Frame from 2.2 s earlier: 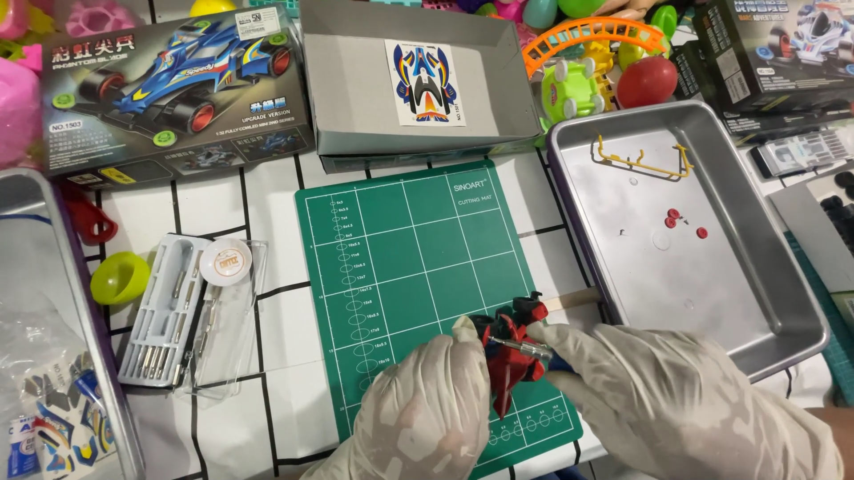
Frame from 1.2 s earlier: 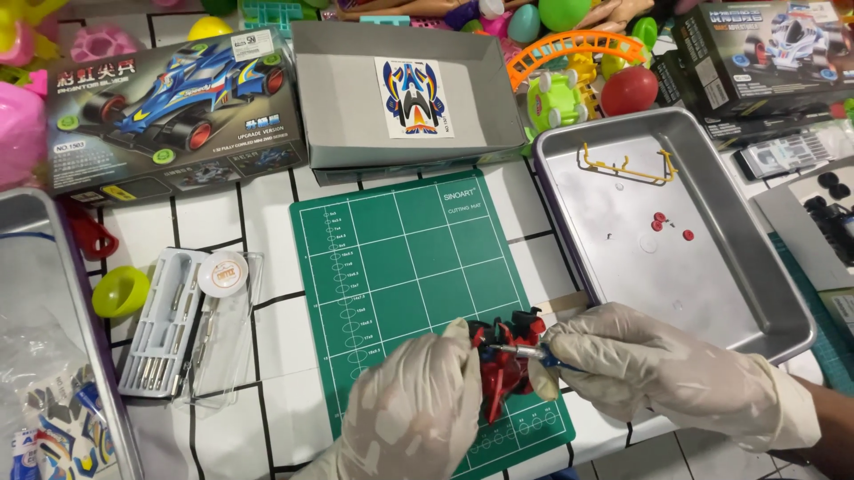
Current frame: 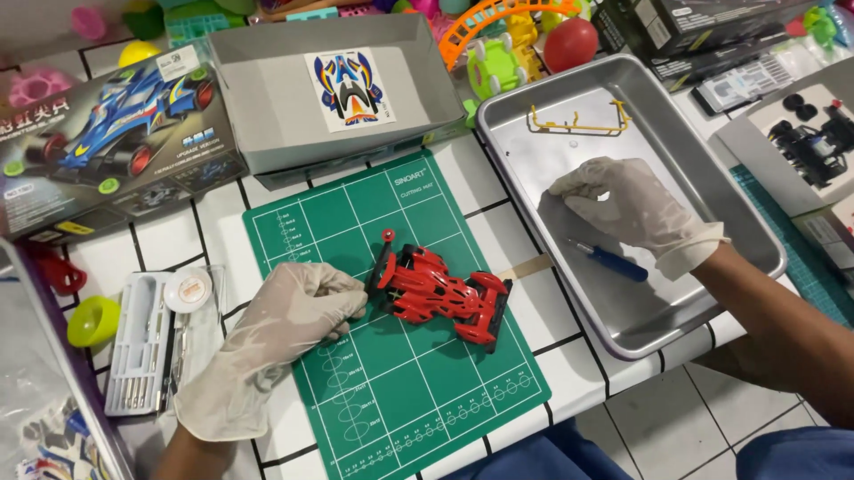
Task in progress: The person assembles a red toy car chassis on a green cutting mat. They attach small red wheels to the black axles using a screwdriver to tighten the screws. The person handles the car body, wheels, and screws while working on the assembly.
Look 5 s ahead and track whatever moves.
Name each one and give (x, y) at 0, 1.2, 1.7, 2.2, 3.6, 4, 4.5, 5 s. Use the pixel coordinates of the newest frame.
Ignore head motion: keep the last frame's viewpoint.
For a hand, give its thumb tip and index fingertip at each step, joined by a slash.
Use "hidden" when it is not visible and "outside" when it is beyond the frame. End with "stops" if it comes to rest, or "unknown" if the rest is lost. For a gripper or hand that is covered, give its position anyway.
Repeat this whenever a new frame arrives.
red toy car: (435, 293) (435, 293) (435, 293) (435, 293) (419, 312) stops
left hand: (367, 304)/(367, 296) (370, 282)/(367, 260) (364, 282)/(374, 266) (349, 280)/(368, 266) (349, 297)/(361, 281) (351, 293)/(359, 281) stops
right hand: (567, 202)/(549, 184) (616, 175)/(604, 167) (636, 158)/(639, 153) (528, 340)/(532, 325) (491, 311)/(496, 294) (545, 344)/(559, 304) (508, 313)/(524, 275) (500, 309)/(503, 278)

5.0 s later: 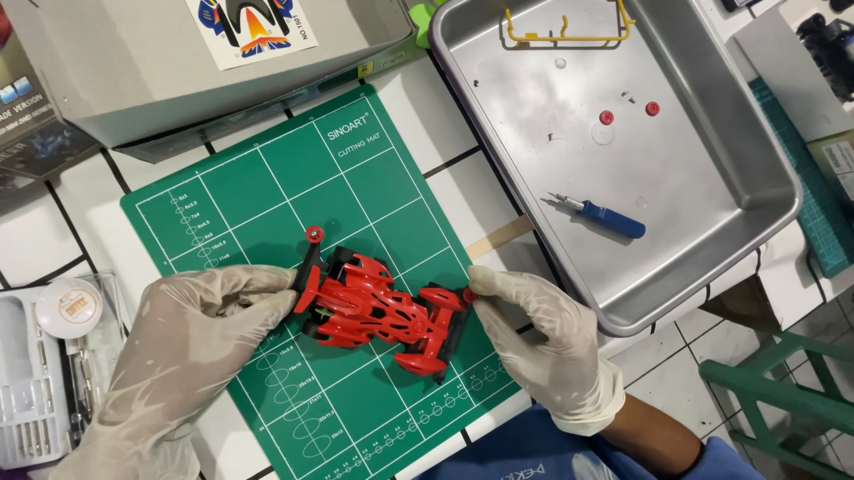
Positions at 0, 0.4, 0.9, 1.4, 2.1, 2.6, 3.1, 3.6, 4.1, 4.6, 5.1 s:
tiny dark screw: (550, 136) (550, 136) (549, 139) hidden hidden hidden hidden hidden hidden hidden (469, 294)
left hand: (290, 300)/(297, 279) (283, 293)/(293, 277) (278, 287)/(288, 278) (291, 300)/(293, 276) (279, 310)/(300, 287) (279, 310)/(303, 288) (274, 313)/(301, 289) (281, 310)/(300, 289) (281, 312)/(302, 290) (284, 313)/(300, 292) (278, 306)/(297, 293)
right hand: (478, 305)/(480, 273) (631, 231)/(638, 196) (564, 138)/(539, 113) (564, 202)/(549, 172) (470, 303)/(453, 281) (467, 306)/(450, 285) (468, 311)/(449, 297) (466, 305)/(446, 291) (473, 304)/(448, 285) (468, 307)/(439, 282) (544, 262)/(518, 240)

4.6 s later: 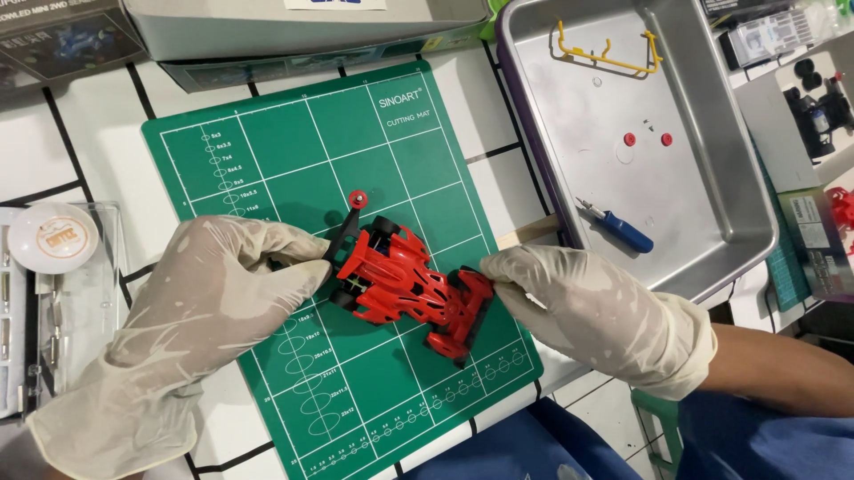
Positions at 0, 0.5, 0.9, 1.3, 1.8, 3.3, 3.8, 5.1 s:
red toy car: (408, 288) (408, 285) (452, 296) (433, 306) (440, 273) (425, 310) (432, 326) (432, 333)
blue-handled screwdriver: (619, 228) (619, 228) (628, 222) (670, 315) (554, 346) (552, 231) (513, 245) (491, 247)
small red roller wheel: (501, 283) (501, 283) (501, 283) (491, 279) (461, 222) (385, 203) (400, 231) (397, 249)
tiny dark screw: hidden (501, 280) (501, 280) (491, 278) (461, 220) hidden hidden hidden
left hand: (322, 272)/(336, 254) (319, 264)/(334, 255) (475, 306)/(447, 236) (429, 377)/(445, 251) (485, 320)/(421, 219) (445, 271)/(402, 250) (456, 298)/(381, 278) (440, 285)/(385, 276)
right hand: (503, 292)/(486, 261) (591, 253)/(575, 228) (614, 230)/(617, 207) (661, 332)/(645, 287) (516, 356)/(551, 371) (545, 251)/(522, 207) (491, 266)/(488, 223) (476, 264)/(468, 223)

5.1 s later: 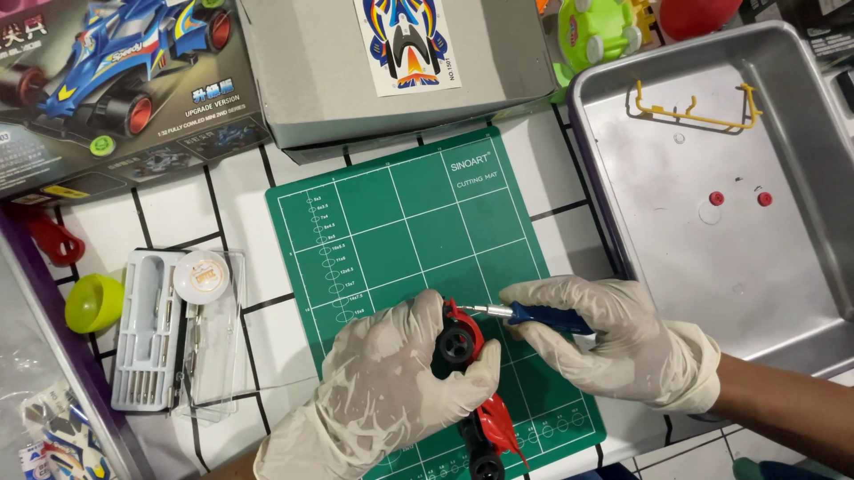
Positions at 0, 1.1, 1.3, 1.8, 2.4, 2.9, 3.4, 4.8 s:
red toy car: (478, 389) (427, 375) (427, 375) (422, 378) (408, 361) (410, 377) (410, 377) (398, 359)
blue-handled screwdriver: (536, 316) (538, 278) (536, 279) (535, 280) (550, 293) (551, 295) (527, 287) hidden
small red roller wheel: (450, 307) (538, 334) (538, 334) (538, 334) (538, 334) (538, 334) (538, 334) (417, 268)
tiny dark screw: hidden (481, 272) (478, 275) (473, 277) (481, 291) (481, 295) hidden hidden
left hand: (488, 345)/(437, 334) (440, 326)/(381, 327) (440, 323)/(378, 322) (432, 319)/(379, 334) (441, 306)/(381, 296) (447, 310)/(451, 327) (460, 273)/(459, 290) (378, 264)/(378, 274)
right hand: (522, 331)/(516, 292) (534, 291)/(528, 252) (532, 293)/(525, 254) (531, 291)/(523, 258) (546, 305)/(522, 274) (539, 305)/(521, 274) (493, 289)/(486, 257) (435, 275)/(404, 250)

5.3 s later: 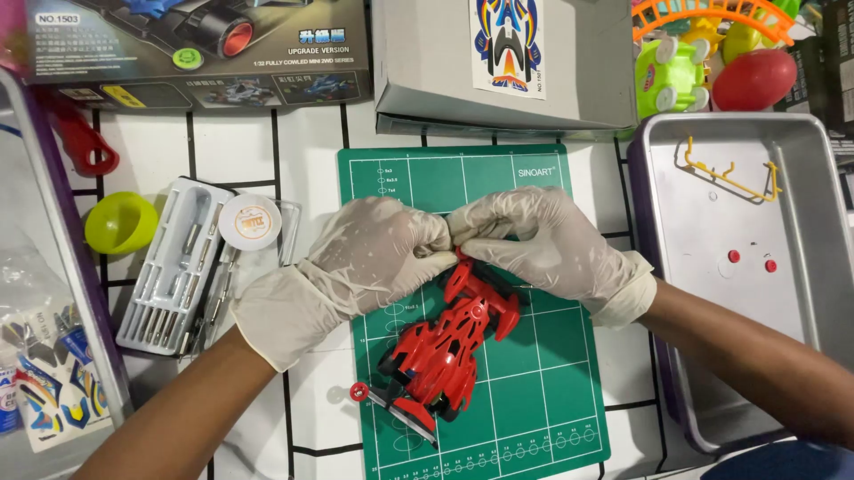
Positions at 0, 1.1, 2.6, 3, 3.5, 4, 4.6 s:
red toy car: (446, 344) (443, 353) (454, 354) (458, 354) (476, 357) (483, 378) (484, 380)
small red roller wheel: (460, 252) (456, 263) (474, 265) (480, 263) (486, 265) (493, 283) (495, 286)
left hand: (440, 252)/(424, 264) (428, 249)/(418, 264) (476, 282)/(441, 264) (488, 299)/(457, 282) (497, 291)/(483, 283) (515, 333)/(493, 314) (516, 339)/(491, 316)
right hand: (459, 254)/(445, 232) (471, 263)/(450, 250) (540, 304)/(544, 271) (538, 329)/(551, 307) (554, 301)/(562, 277) (520, 297)/(527, 277) (508, 295)/(516, 277)

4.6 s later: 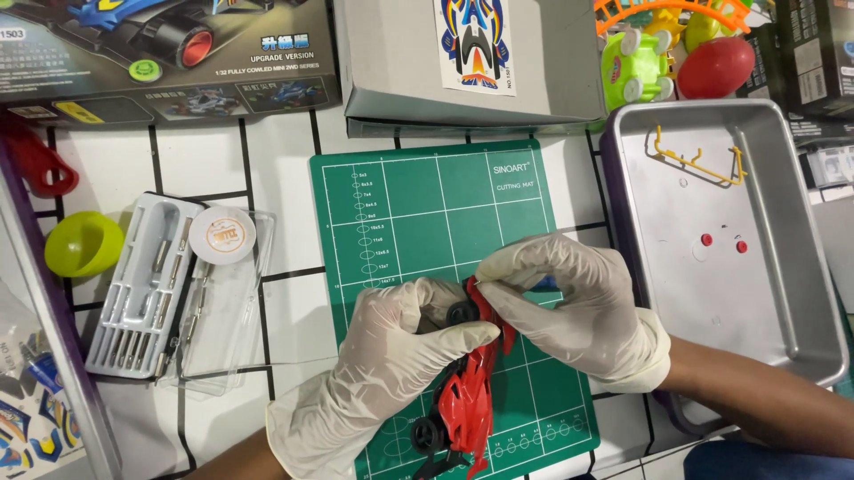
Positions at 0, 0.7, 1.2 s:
left hand: (494, 336)/(470, 314) (500, 343)/(481, 274) (466, 312)/(481, 272)
right hand: (483, 293)/(490, 274) (483, 294)/(497, 288) (493, 293)/(509, 287)

